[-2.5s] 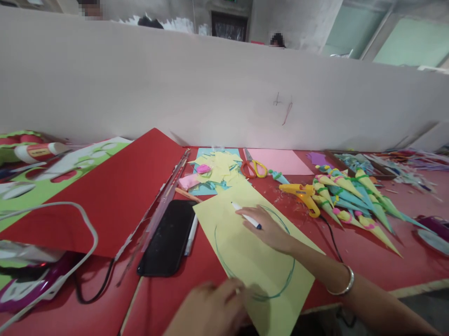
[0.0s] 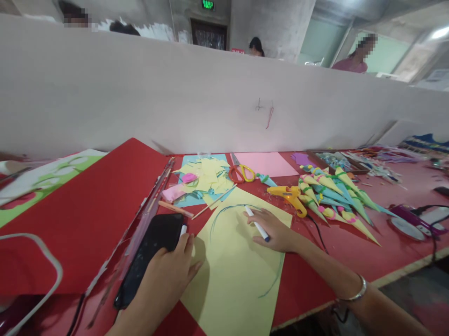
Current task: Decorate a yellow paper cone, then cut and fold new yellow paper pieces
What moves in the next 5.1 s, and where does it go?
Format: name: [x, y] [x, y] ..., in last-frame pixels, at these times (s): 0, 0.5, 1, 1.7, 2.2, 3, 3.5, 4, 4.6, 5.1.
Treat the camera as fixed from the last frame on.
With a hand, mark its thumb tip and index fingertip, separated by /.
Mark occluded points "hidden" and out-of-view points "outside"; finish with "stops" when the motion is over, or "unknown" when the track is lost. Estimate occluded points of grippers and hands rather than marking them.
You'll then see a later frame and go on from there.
yellow paper sheet with drawn circle: [237, 263] [238, 263] [240, 257] [243, 259] [241, 255] [242, 253] [241, 254] stops
white marker with dark blue end: [257, 225] [259, 228] [250, 223] [250, 223] [248, 208] [237, 213] [238, 213] [232, 222] [233, 229] [242, 255]
left hand: [190, 258]/[194, 244] [205, 241]/[203, 229] [200, 239]/[214, 237] [195, 264]/[196, 273] [198, 254]/[207, 237] [197, 259]/[209, 233] [197, 260]/[208, 233] stops
right hand: [255, 238]/[248, 227] [257, 244]/[250, 232] [248, 229]/[242, 229] [254, 232]/[246, 232] [237, 210]/[233, 209] [229, 215]/[230, 216] [230, 214]/[232, 215] [224, 229]/[226, 229] [225, 232]/[222, 235] [231, 256]/[237, 272]

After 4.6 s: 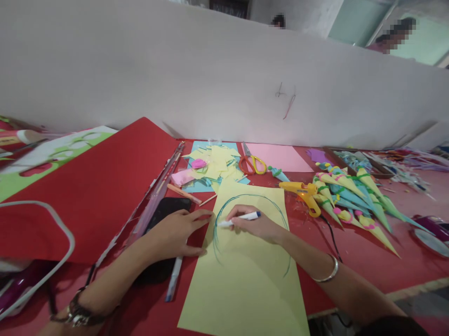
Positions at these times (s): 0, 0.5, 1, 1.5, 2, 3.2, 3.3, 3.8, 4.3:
white marker with dark blue end: [240, 219] [248, 247] [240, 242] [252, 201] [246, 220] [236, 214] [240, 210] [262, 202] [279, 209]
left hand: [202, 249]/[213, 220] [200, 249]/[214, 220] [202, 248]/[215, 220] [203, 259]/[219, 219] [205, 274]/[215, 225] [203, 273]/[213, 221] [202, 275]/[213, 222] [202, 274]/[212, 223] [202, 271]/[213, 222]
right hand: [232, 222]/[228, 225] [237, 246]/[242, 263] [231, 244]/[229, 257] [248, 197]/[239, 199] [242, 215]/[240, 220] [231, 213]/[228, 218] [236, 207]/[234, 212] [259, 198]/[258, 202] [276, 206]/[275, 210]

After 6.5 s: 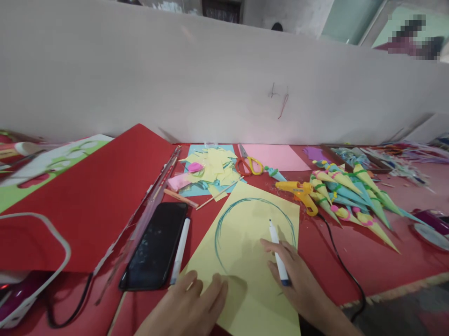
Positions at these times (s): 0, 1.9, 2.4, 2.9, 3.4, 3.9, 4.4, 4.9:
yellow paper sheet with drawn circle: [243, 261] [227, 253] [229, 250] [237, 241] stops
white marker with dark blue end: [279, 253] [247, 243] [277, 210] [239, 207] [233, 207] [230, 224] [231, 222] [243, 242]
right hand: [272, 262]/[263, 251] [243, 261]/[238, 237] [268, 212]/[267, 208] [226, 207]/[226, 209] [226, 205]/[228, 211] [222, 225]/[225, 231] [223, 222]/[225, 229] [237, 246]/[239, 255]

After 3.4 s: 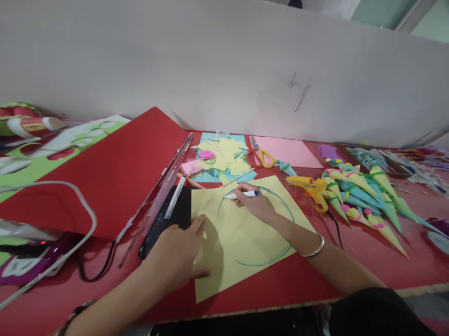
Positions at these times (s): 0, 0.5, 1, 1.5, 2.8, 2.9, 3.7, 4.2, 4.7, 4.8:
white marker with dark blue end: [242, 195] [239, 210] [240, 209] [250, 228] [247, 228] [251, 232] [247, 221] [243, 220] [243, 203] [239, 204]
left hand: [202, 266]/[206, 226] [203, 267]/[205, 232] [204, 268]/[205, 234] [204, 265]/[203, 234] [204, 267]/[204, 235] [203, 266]/[204, 235] [204, 266]/[206, 233] stops
right hand: [235, 192]/[237, 198] [231, 211]/[234, 216] [233, 208]/[234, 214] [245, 231]/[246, 239] [240, 230]/[238, 237] [244, 236]/[244, 244] [239, 223]/[237, 231] [234, 220]/[232, 228] [233, 198]/[232, 203] [231, 204]/[230, 210]

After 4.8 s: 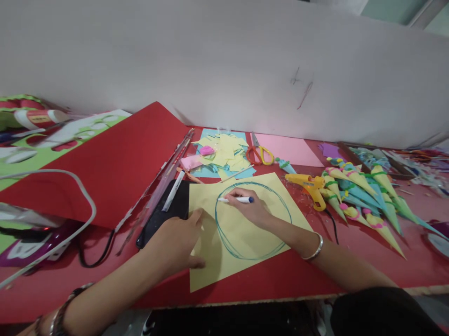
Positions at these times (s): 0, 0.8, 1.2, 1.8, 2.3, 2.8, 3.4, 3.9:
yellow paper sheet with drawn circle: [241, 222] [240, 225] [238, 241] [236, 245] [235, 245] [234, 241] [232, 238] hidden
white marker with dark blue end: [236, 200] [261, 198] [244, 203] [234, 214] [251, 200] [301, 202] [321, 239] [324, 244]
left hand: [198, 260]/[203, 224] [194, 279]/[204, 240] [202, 256]/[211, 250] [189, 219]/[202, 223] [197, 220]/[198, 225] [188, 220]/[199, 228] [193, 213]/[189, 205] unknown
right hand: [228, 199]/[227, 205] [257, 196]/[250, 194] [241, 203]/[240, 201] [228, 218]/[221, 216] [245, 199]/[242, 200] [285, 192]/[290, 200] [304, 224]/[295, 227] [307, 226]/[299, 228]

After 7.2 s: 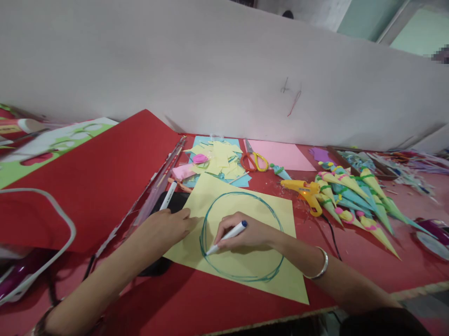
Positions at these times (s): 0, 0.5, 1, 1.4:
white marker with dark blue end: [227, 239] [249, 251] [253, 259] [235, 246]
left hand: [174, 226]/[190, 228] [176, 224]/[193, 226] [178, 233]/[190, 244] [193, 246]/[201, 237]
right hand: [217, 252]/[216, 249] [240, 254]/[239, 267] [232, 271]/[237, 274] [215, 261]/[230, 263]

